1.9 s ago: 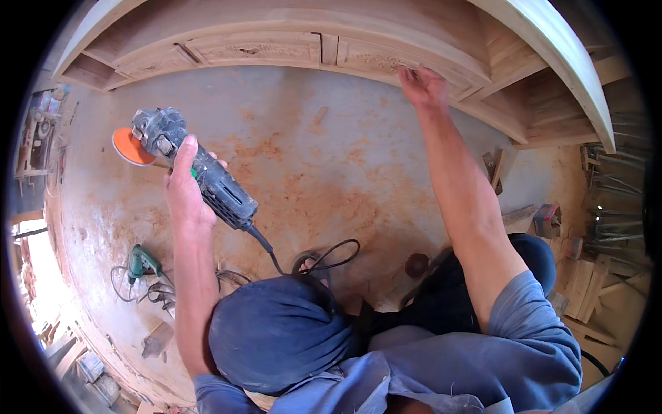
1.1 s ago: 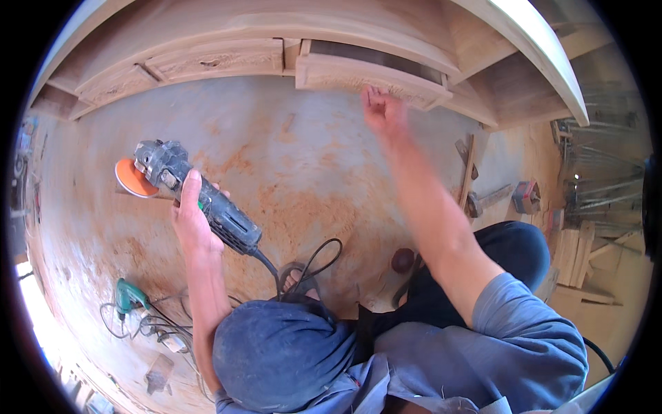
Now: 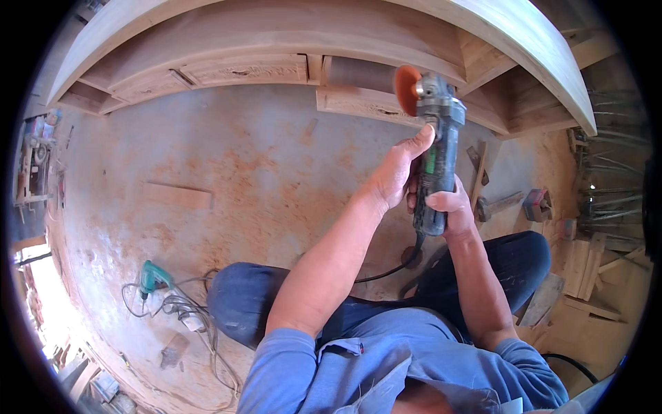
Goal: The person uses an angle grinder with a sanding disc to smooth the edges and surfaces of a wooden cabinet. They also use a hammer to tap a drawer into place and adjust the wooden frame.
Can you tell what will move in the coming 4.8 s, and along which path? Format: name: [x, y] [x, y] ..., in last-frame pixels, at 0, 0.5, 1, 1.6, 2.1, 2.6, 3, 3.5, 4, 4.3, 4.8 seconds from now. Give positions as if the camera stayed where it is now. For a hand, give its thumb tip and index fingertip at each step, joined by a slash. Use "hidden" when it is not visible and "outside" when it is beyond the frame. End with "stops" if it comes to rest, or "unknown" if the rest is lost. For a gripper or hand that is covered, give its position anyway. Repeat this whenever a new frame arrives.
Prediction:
grey angle grinder with orange sanding disc: [435, 150] [365, 153] [201, 216] [203, 246] [197, 237] stops
wooden drawer with carved front: [374, 91] [374, 91] [374, 91] [381, 91] [383, 97] [392, 185] [420, 190] [422, 163] [266, 168] [218, 157] [226, 131]
wooden drawer with carved front: [246, 70] [246, 70] [246, 70] [246, 70] [246, 70] [244, 69] [239, 93] [257, 162] [328, 251] [328, 251] [338, 183]
left hand: [434, 130]/[445, 155] [369, 143]/[371, 161] [213, 207]/[209, 209] [212, 242]/[208, 252] [233, 155]/[223, 152] [247, 58]/[238, 64] [235, 119]/[226, 122] [266, 216]/[261, 215] [235, 273]/[250, 239] [220, 223]/[231, 210] [206, 200]/[210, 198]
right hand: [434, 198]/[416, 175] [383, 186]/[341, 182] [388, 139]/[384, 141] [407, 94]/[402, 103] [409, 124]/[405, 126] [427, 256]/[431, 251] [454, 261]/[457, 256] [464, 237]/[464, 229] [345, 195]/[346, 190] [254, 196]/[260, 196] [381, 205]/[386, 206]

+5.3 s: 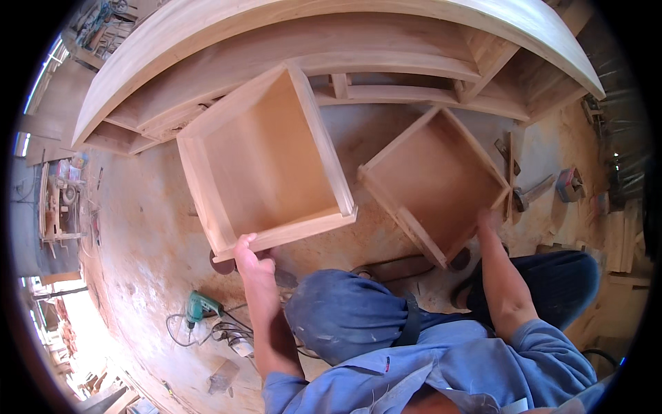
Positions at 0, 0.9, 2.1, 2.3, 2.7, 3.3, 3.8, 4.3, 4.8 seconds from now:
wooden drawer with carved front: [267, 160] [275, 151] [272, 132] [271, 129] [274, 108] [280, 95] [282, 95] [276, 95] [276, 95]
wooden drawer with carved front: [437, 184] [441, 182] [441, 182] [441, 182] [441, 182] [441, 182] [441, 182] [441, 182] [453, 177]
left hand: [254, 233]/[250, 230] [252, 205]/[252, 205] [247, 170]/[249, 171] [256, 165]/[251, 161] [262, 117]/[254, 118] [282, 87]/[276, 94] [289, 84]/[278, 92] [286, 94]/[280, 99] [386, 196]/[377, 189]
right hand: [482, 206]/[487, 206] [329, 180]/[338, 169] [328, 149]/[335, 138] [366, 84]/[366, 63] [365, 45]/[368, 29] [367, 47]/[369, 31] [360, 48]/[364, 31] [358, 53]/[360, 32] [496, 177]/[504, 170]

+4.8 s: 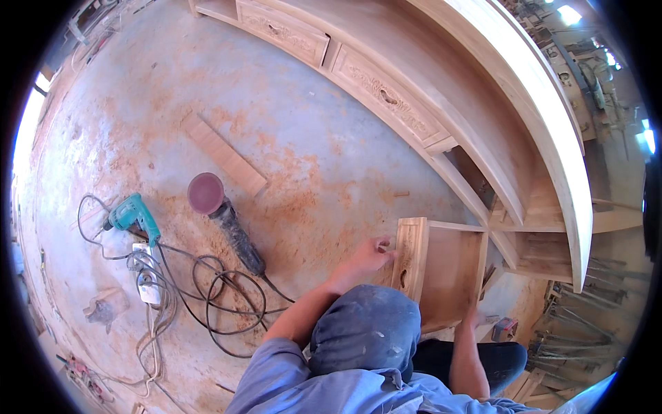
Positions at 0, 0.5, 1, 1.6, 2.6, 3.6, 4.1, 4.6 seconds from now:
wooden drawer with carved front: [443, 273] [442, 278] [416, 249] [401, 171] [413, 233] [427, 210] [427, 212] [447, 189]
left hand: [395, 252]/[387, 239] [420, 237]/[401, 215] [358, 214]/[365, 200] [324, 208]/[311, 186] [369, 244]/[369, 235] [384, 193]/[382, 193] [398, 188]/[398, 188] [472, 195]/[470, 153]
right hand: [470, 295]/[477, 293] [452, 317]/[456, 312] [448, 296]/[449, 293] [460, 249]/[481, 230] [467, 252]/[467, 245] [479, 244]/[484, 230] [443, 284]/[443, 272] [470, 215]/[464, 213]

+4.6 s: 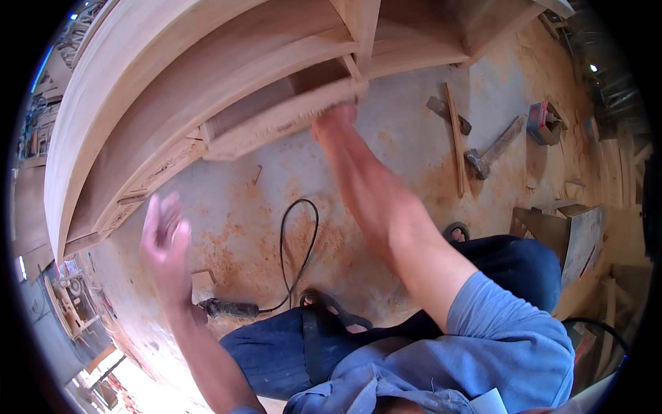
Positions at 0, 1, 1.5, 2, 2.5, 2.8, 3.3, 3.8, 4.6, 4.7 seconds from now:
grey angle grinder with orange sanding disc: [220, 308] [220, 308] [220, 308] [220, 315] [222, 313] [214, 296] [237, 284] [237, 284] [214, 268] [214, 267]
wooden drawer with carved front: [283, 112] [285, 92] [282, 88] [278, 86] [283, 96] [277, 96] [276, 99] [270, 106] [279, 123] [279, 123]
left hand: [182, 224]/[158, 196] [214, 340]/[202, 337] [245, 318]/[243, 321] [244, 300]/[241, 304] [243, 303]/[244, 305] [238, 292]/[238, 294] [214, 257]/[199, 252] [193, 148]/[188, 142] [230, 251]/[218, 268] [228, 256]/[221, 270]
right hand: [325, 97]/[325, 98] [279, 91]/[290, 87] [289, 81]/[293, 79] [273, 82]/[281, 83] [286, 103]/[289, 99] [321, 134]/[323, 126] [335, 88]/[353, 60] [332, 91]/[345, 67] [362, 160]/[367, 153] [346, 177]/[347, 173]

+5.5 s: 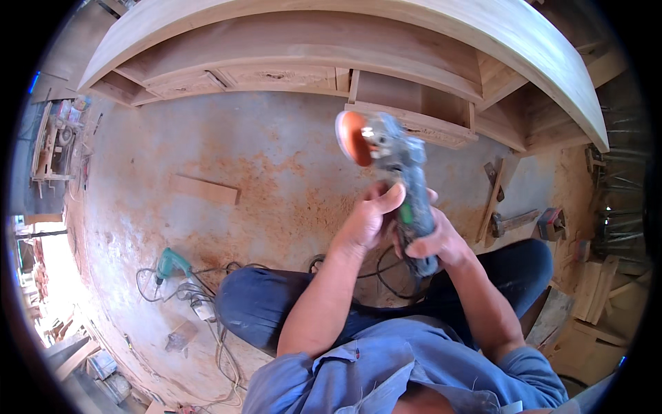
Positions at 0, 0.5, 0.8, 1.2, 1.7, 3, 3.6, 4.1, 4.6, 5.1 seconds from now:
grey angle grinder with orange sanding disc: [405, 188] [456, 198] [438, 180] [401, 147] [443, 158] [468, 169] [469, 169] [441, 157] [399, 145] [410, 151]
left hand: [404, 187]/[419, 181] [446, 167]/[470, 194] [452, 176]/[452, 177] [408, 134]/[404, 137] [451, 158]/[447, 160] [474, 176]/[470, 179] [472, 175]/[467, 178] [454, 158]/[449, 161] [411, 143]/[410, 148] [424, 150]/[421, 154]
right hand: [410, 250]/[394, 219] [445, 245]/[450, 214] [440, 219]/[427, 205] [390, 178]/[387, 158] [434, 191]/[427, 180] [458, 203]/[450, 190] [454, 205]/[449, 193] [434, 191]/[429, 182] [394, 180]/[392, 170] [406, 188]/[402, 179]

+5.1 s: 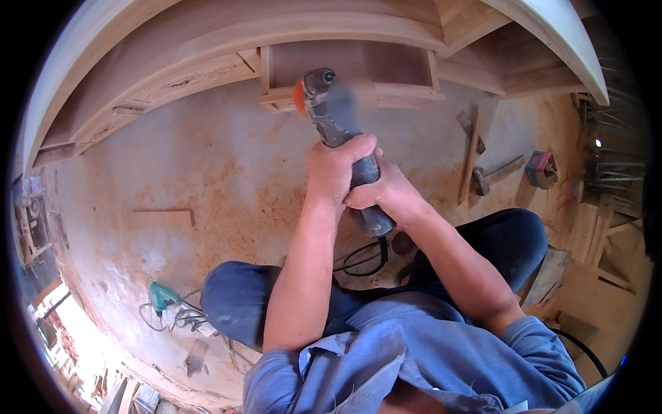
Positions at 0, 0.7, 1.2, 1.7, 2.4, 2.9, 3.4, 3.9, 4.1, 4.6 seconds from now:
grey angle grinder with orange sanding disc: [346, 150] [436, 154] [418, 153] [349, 143] [385, 143] [318, 143] [378, 147] [446, 154] [454, 155] [453, 154]
left hand: [369, 138]/[367, 140] [459, 155]/[451, 155] [443, 149]/[436, 151] [369, 133]/[366, 134] [410, 137]/[404, 138] [337, 128]/[338, 133] [400, 138]/[395, 139] [466, 152]/[458, 151] [468, 151]/[458, 151] [474, 152]/[464, 152]
right hand: [350, 198]/[347, 179] [431, 199]/[425, 177] [420, 196]/[413, 179] [360, 189]/[354, 161] [388, 190]/[381, 171] [324, 189]/[321, 171] [380, 195]/[373, 177] [441, 194]/[432, 176] [445, 193]/[436, 175] [446, 192]/[439, 174]

